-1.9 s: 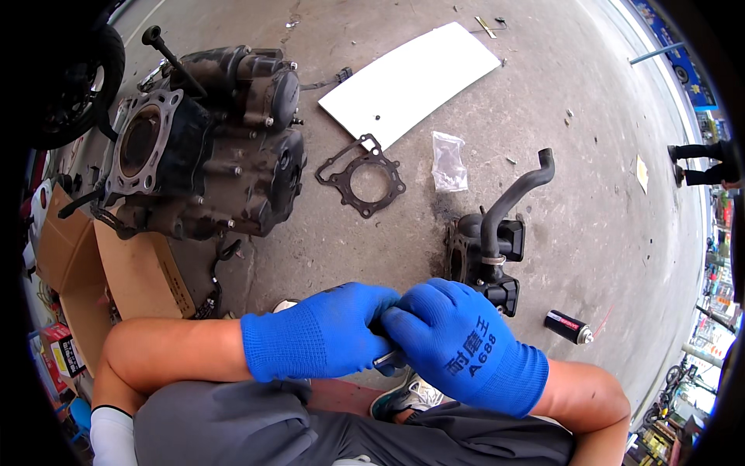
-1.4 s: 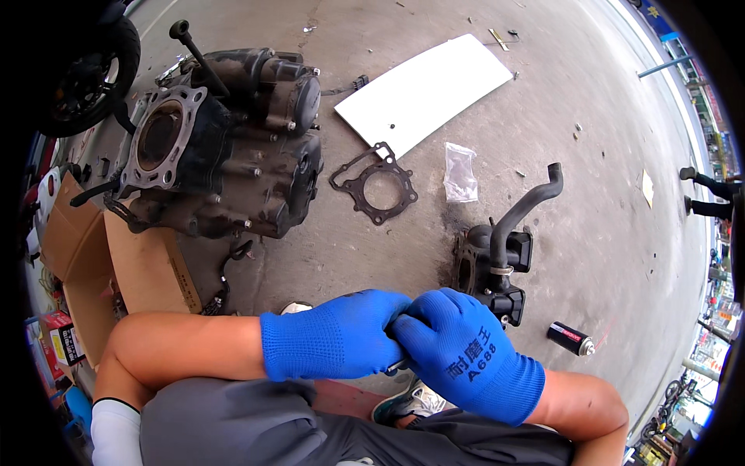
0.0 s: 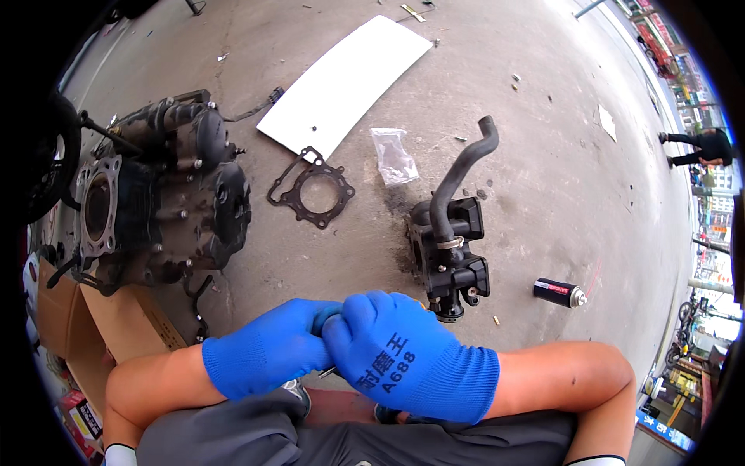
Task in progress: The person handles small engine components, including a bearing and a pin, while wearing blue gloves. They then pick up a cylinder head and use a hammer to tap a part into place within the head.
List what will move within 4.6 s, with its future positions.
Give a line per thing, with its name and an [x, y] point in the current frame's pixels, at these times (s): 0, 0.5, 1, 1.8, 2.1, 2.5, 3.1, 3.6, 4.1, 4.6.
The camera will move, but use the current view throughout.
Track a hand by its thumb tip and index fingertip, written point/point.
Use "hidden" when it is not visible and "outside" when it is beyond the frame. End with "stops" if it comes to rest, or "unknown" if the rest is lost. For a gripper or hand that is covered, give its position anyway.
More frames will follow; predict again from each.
engine valve with thin metal stem: [328, 372] [347, 351] [346, 341] [355, 214] [375, 227] [354, 244] [369, 237] [380, 221] [378, 220] [360, 257]
small valve spring with round retainer: hidden hidden hidden hidden [321, 236] [316, 238] [308, 240] stops
left hand: [341, 357]/[361, 347] [346, 343]/[371, 335] [345, 326]/[368, 306] [316, 253]/[326, 229] [318, 245]/[328, 225] [315, 250]/[326, 241] [312, 255]/[319, 236] [293, 247]/[306, 225] [290, 245]/[308, 221] [296, 255]/[314, 229]
right hand: [350, 350]/[353, 335] [362, 344]/[353, 313] [364, 324]/[346, 287] [330, 223]/[317, 208] [336, 230]/[328, 215] [323, 238]/[313, 217] [327, 234]/[318, 211] [342, 226]/[330, 213] [340, 229]/[330, 216] [319, 248]/[307, 228]

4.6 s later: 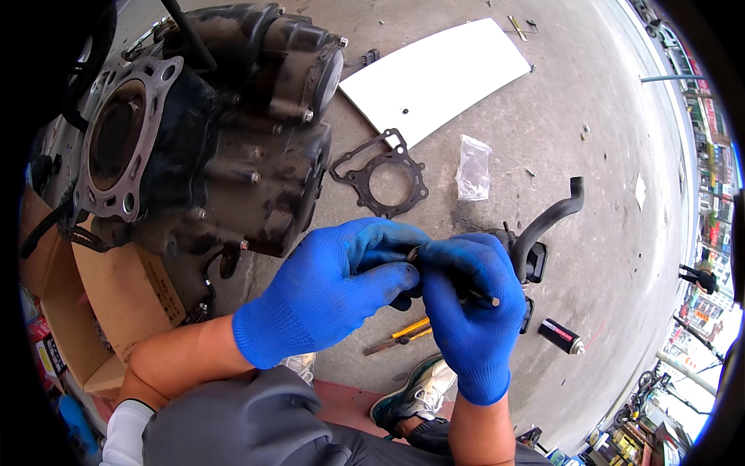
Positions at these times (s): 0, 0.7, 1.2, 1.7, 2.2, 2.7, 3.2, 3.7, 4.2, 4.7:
engine valve with thin metal stem: [483, 298] [442, 319] [449, 322] [451, 323] [442, 324] [439, 326] [419, 336] [441, 334] [458, 317] [454, 328]
small valve spring with round retainer: [413, 254] [412, 263] [415, 265] [417, 267] [416, 263] [416, 261] [412, 260] [408, 259] [409, 265] [405, 269]
left hand: [402, 272]/[420, 243] [402, 279]/[416, 256] [402, 284]/[420, 260] [402, 284]/[422, 258] [400, 280]/[422, 254] [393, 278]/[422, 252] [392, 275]/[420, 255] [398, 281]/[420, 252] [403, 279]/[419, 258] [400, 284]/[416, 264]
right hand: [429, 271]/[429, 249] [422, 286]/[424, 265] [423, 286]/[425, 268] [420, 289]/[428, 267] [423, 280]/[429, 267] [418, 286]/[424, 263] [415, 288]/[420, 247] [416, 283]/[420, 246] [417, 273]/[422, 254] [422, 276]/[419, 256]

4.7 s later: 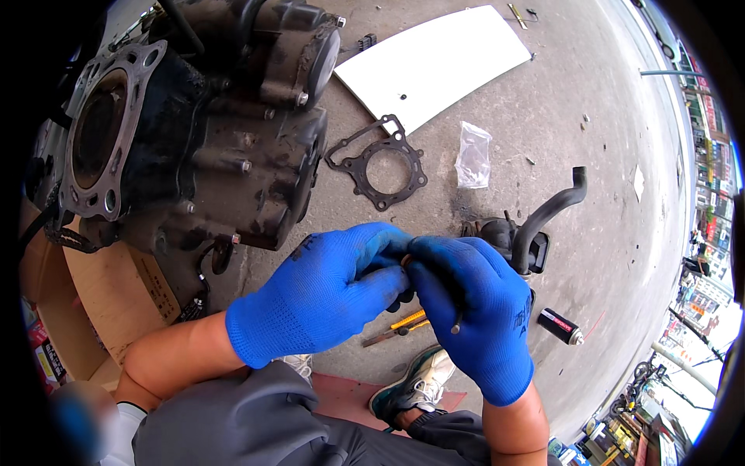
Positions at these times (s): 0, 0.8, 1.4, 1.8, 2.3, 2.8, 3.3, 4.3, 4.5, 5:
engine valve with thin metal stem: [458, 323] [471, 311] [477, 243] [478, 245] [481, 249] [457, 262] [447, 260] [454, 246] [453, 244] [447, 241]
small valve spring with round retainer: [406, 261] [405, 254] [404, 246] [399, 245] [405, 250] [412, 245] [414, 244] [418, 257] stops
left hand: [401, 276]/[416, 255] [397, 268]/[411, 250] [394, 265]/[404, 242] [386, 253]/[407, 241] [390, 257]/[410, 243] [395, 256]/[412, 235] [396, 261]/[417, 239] [403, 264]/[417, 255] stops
right hand: [423, 268]/[421, 247] [423, 275]/[417, 233] [420, 257]/[413, 233] [425, 262]/[419, 241] [429, 269]/[426, 247] [426, 264]/[430, 244] [422, 262]/[430, 247] [424, 266]/[427, 250] [429, 265]/[426, 245] [429, 257]/[424, 243]

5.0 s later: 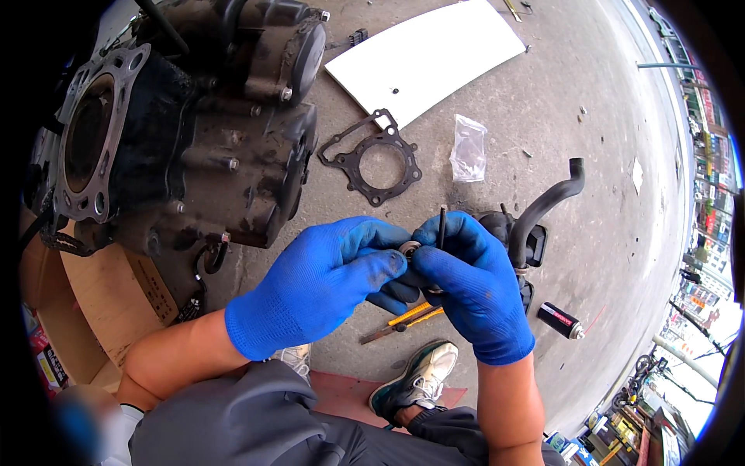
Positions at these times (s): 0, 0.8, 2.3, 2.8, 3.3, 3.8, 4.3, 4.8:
engine valve with thin metal stem: [441, 235] [441, 240] [395, 297] [373, 314] [358, 323] [368, 319] hidden hidden
small valve spring with round retainer: [410, 250] [409, 246] [338, 284] [330, 309] [331, 319] [344, 315] [347, 326] [345, 333]
left hand: [394, 258]/[409, 248] [392, 251]/[410, 247] [313, 269]/[355, 258] [308, 295]/[328, 302] [311, 301]/[333, 311] [316, 304]/[352, 304] [314, 314]/[350, 313] [309, 320]/[352, 322]
right hand: [423, 252]/[418, 237] [413, 256]/[418, 240] [423, 318]/[410, 287] [401, 341]/[393, 314] [400, 347]/[375, 309] [403, 346]/[383, 309] [405, 354]/[380, 319] [403, 352]/[385, 329]

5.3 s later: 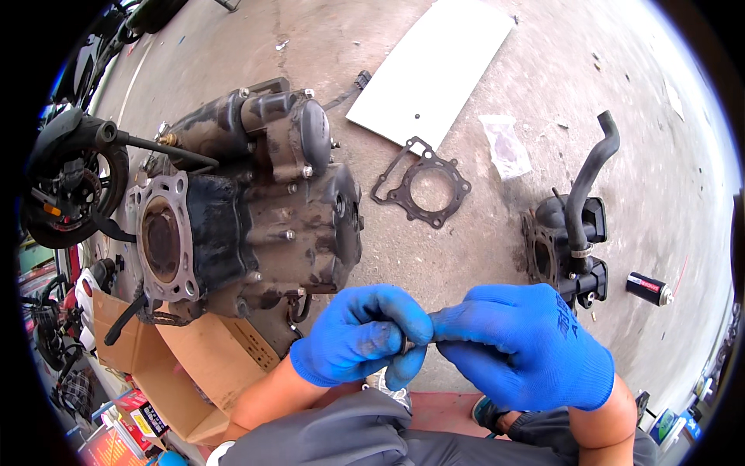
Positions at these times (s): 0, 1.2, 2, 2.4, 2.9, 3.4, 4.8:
engine valve with thin metal stem: hidden [462, 264] [457, 262] [454, 257] [447, 279] stops
small valve spring with round retainer: [405, 343] [436, 294] [433, 290] [427, 286] [432, 286] [432, 284] hidden
left hand: [379, 336]/[421, 331] [416, 304]/[435, 275] [421, 304]/[433, 273] [418, 299]/[429, 264] [429, 303]/[433, 263] [429, 300]/[435, 266] [434, 284]/[441, 272]
right hand: [455, 357]/[433, 335] [455, 290]/[450, 272] [440, 290]/[444, 266] [457, 287]/[446, 262] [459, 294]/[442, 271] [471, 307]/[449, 287] [445, 278]/[444, 270]

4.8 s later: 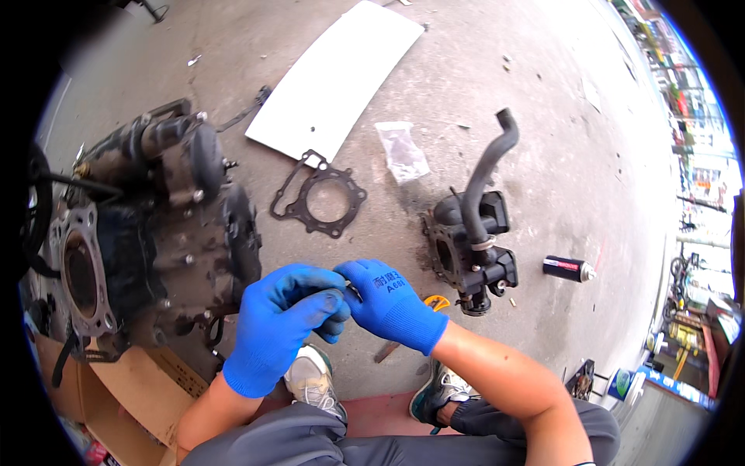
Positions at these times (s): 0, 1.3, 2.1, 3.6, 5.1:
cylinder head with rubber hose: [470, 249] [470, 249] [470, 244] [418, 260] [424, 256]
left hand: [331, 293]/[338, 281] [463, 233]/[441, 217] [449, 248]/[427, 234] [363, 261]/[374, 244] [373, 253]/[388, 249]
right hand: [348, 286]/[345, 278] [513, 266]/[503, 265] [486, 272]/[476, 264] [430, 305]/[431, 292] [487, 276]/[492, 258]

